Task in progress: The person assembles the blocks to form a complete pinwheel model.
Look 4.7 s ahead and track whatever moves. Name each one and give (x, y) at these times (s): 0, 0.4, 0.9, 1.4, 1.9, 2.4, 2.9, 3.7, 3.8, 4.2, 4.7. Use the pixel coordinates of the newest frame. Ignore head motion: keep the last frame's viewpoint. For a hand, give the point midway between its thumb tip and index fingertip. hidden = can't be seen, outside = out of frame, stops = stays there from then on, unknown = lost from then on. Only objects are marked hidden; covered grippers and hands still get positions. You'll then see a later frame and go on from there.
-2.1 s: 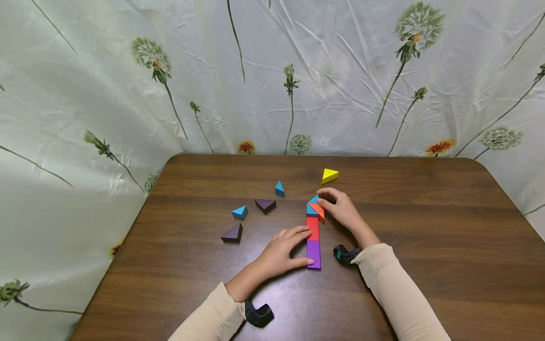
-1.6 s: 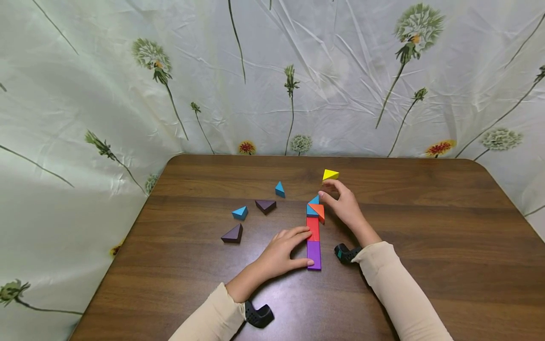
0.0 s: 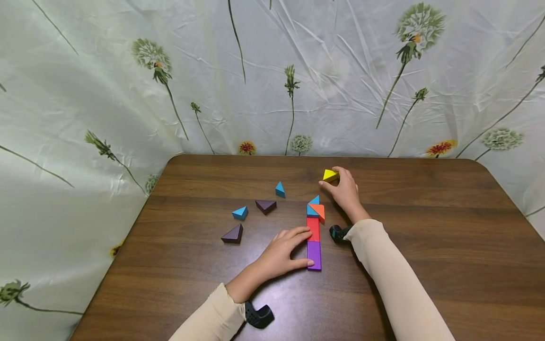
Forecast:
yellow triangular block: (329, 174) (328, 175) (329, 175) (320, 178) (312, 185) (311, 185) (310, 188) (310, 193) stops
right hand: (325, 175) (323, 175) (325, 175) (318, 179) (310, 184) (310, 184) (308, 187) (308, 193) (308, 193) (308, 194) (310, 188)

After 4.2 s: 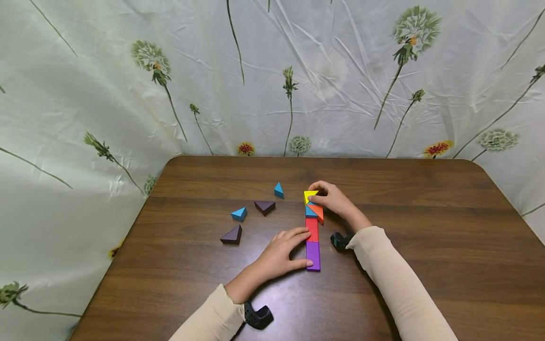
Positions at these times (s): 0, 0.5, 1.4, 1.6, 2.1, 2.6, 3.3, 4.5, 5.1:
dark purple triangular block: (265, 207) (265, 207) (265, 207) (265, 207) (265, 207) (265, 207) (258, 204) (252, 197) (252, 197)
left hand: (310, 249) (310, 249) (310, 248) (310, 248) (308, 243) (295, 221) (284, 206) (279, 191) (287, 196)
right hand: (307, 195) (309, 189) (317, 220) (314, 232) (311, 250) stops

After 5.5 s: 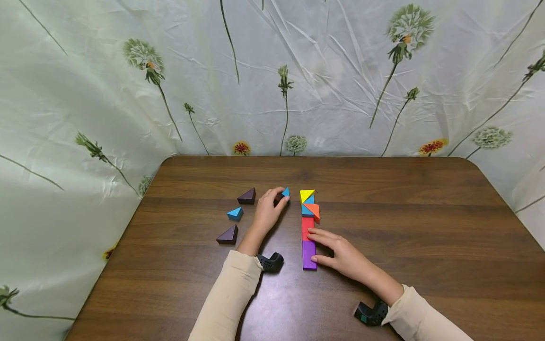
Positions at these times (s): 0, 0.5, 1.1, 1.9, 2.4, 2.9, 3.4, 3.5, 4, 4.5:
small blue triangular block: (285, 193) (291, 194) (296, 195) stops
left hand: (284, 194) (291, 194) (296, 196) (298, 193) (303, 191) (303, 192) (303, 192) (302, 190) (298, 192) (280, 186)

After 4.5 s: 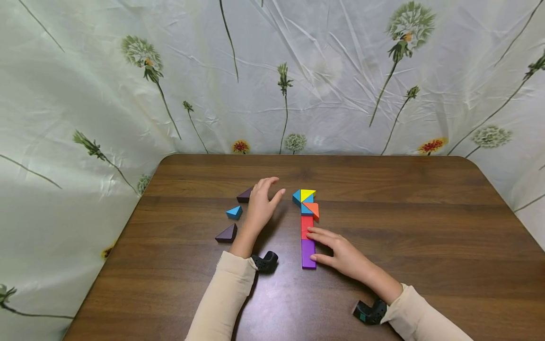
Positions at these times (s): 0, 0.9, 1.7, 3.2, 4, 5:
dark purple triangular block: (244, 196) (248, 194) (257, 190) (286, 201) (290, 201) (291, 199)
left hand: (279, 185) (248, 192) (256, 191) (278, 201) (285, 199) (287, 197)

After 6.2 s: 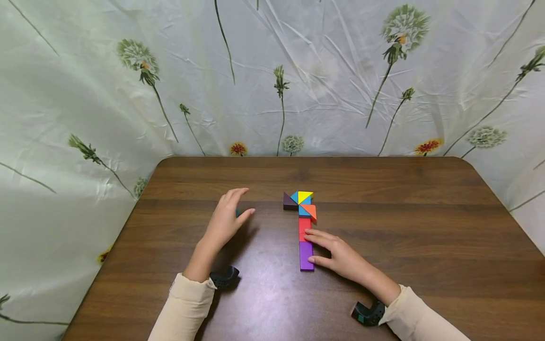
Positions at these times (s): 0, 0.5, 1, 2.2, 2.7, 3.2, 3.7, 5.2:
small blue triangular block: (232, 215) (232, 215) (232, 213) (267, 206) (281, 214) (285, 215) (285, 214) (290, 209)
left hand: (248, 201) (233, 210) (232, 216) (268, 208) (282, 215) (283, 216) (279, 217) (285, 211)

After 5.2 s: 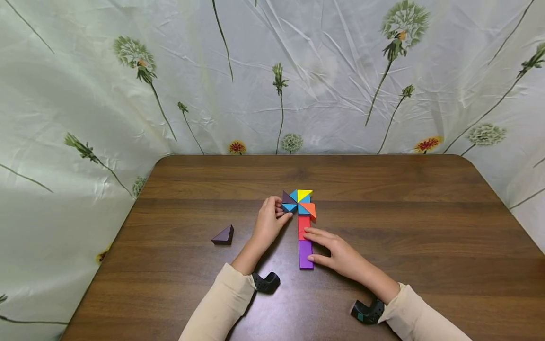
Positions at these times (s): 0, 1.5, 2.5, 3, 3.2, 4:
dark purple triangular block: (224, 236) (224, 236) (224, 236) (224, 236) (225, 234) (237, 229)
left hand: (285, 209) (281, 207) (234, 226) (221, 236) (223, 239) (237, 233)

